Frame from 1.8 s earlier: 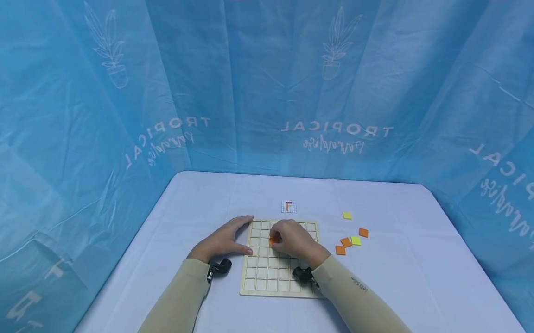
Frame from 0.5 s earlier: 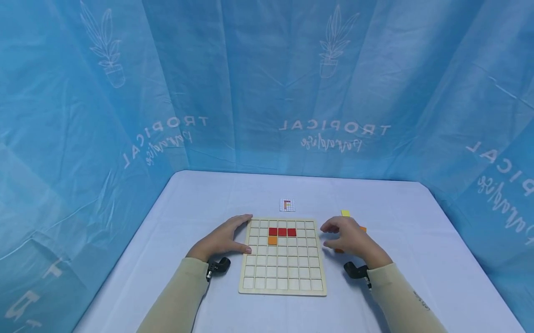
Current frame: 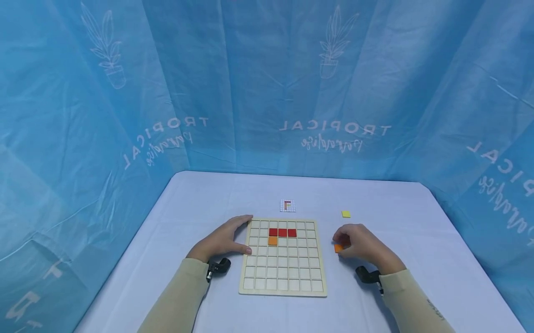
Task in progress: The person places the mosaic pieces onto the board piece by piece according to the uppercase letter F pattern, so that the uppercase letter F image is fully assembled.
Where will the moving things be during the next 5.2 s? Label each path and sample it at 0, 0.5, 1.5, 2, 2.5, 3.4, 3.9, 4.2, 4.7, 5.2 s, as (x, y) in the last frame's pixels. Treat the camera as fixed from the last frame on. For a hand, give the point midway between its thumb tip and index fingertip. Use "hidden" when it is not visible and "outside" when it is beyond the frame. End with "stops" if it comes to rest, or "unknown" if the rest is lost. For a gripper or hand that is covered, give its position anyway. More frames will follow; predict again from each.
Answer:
orange square tile: (339, 248) (333, 246) (303, 235) (284, 242) (273, 248) stops
right hand: (329, 247) (326, 245) (297, 235) (277, 242) (267, 249) (269, 245) (302, 231) (319, 227) (337, 236) (335, 241)

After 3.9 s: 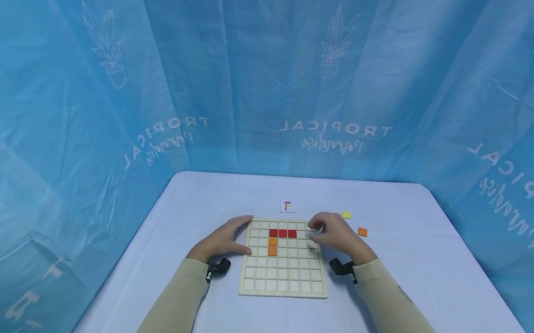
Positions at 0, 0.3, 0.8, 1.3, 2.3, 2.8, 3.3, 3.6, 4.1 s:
orange square tile: (345, 241) (345, 241) (345, 241) (345, 243) (334, 238) (311, 238) (291, 243) (285, 247) (276, 256)
right hand: (303, 231) (320, 227) (338, 237) (336, 242) (325, 237) (302, 238) (283, 244) (276, 248) (267, 257)

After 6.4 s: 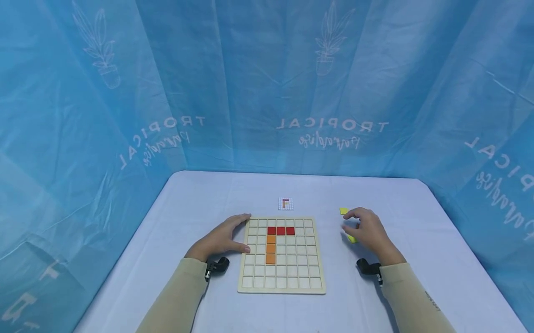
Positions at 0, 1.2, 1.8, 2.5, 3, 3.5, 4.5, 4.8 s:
orange square tile: hidden (353, 226) (320, 231) (286, 245) (272, 259) (270, 268) stops
right hand: (336, 222) (340, 225) (308, 231) (275, 244) (262, 259) (259, 268) stops

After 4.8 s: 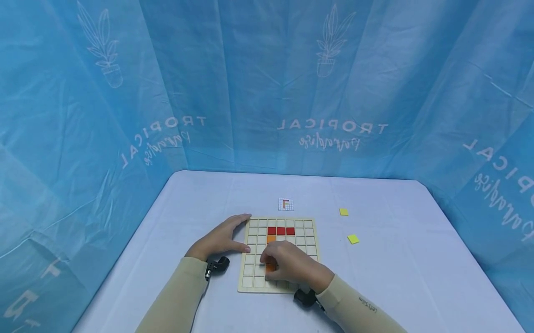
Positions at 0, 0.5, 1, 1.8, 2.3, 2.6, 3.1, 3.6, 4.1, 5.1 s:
yellow square tile: (353, 239) hidden hidden (349, 238) (326, 237) (313, 236) (296, 241) (284, 248) stops
right hand: (259, 268) (302, 235) (333, 234) (339, 238) (318, 236) (305, 236) (287, 242) (276, 247) (273, 248) (335, 210)

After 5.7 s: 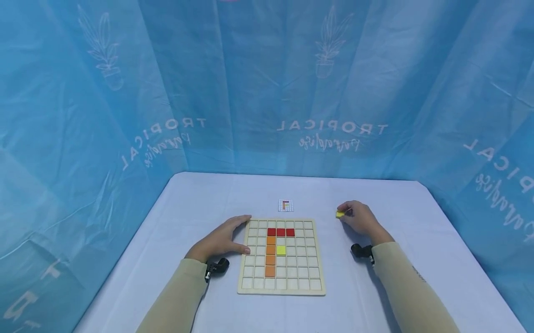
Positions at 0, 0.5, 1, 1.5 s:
yellow square tile: (340, 215) (314, 227) (303, 238) (294, 246)
right hand: (333, 213) (307, 227) (296, 238) (287, 246)

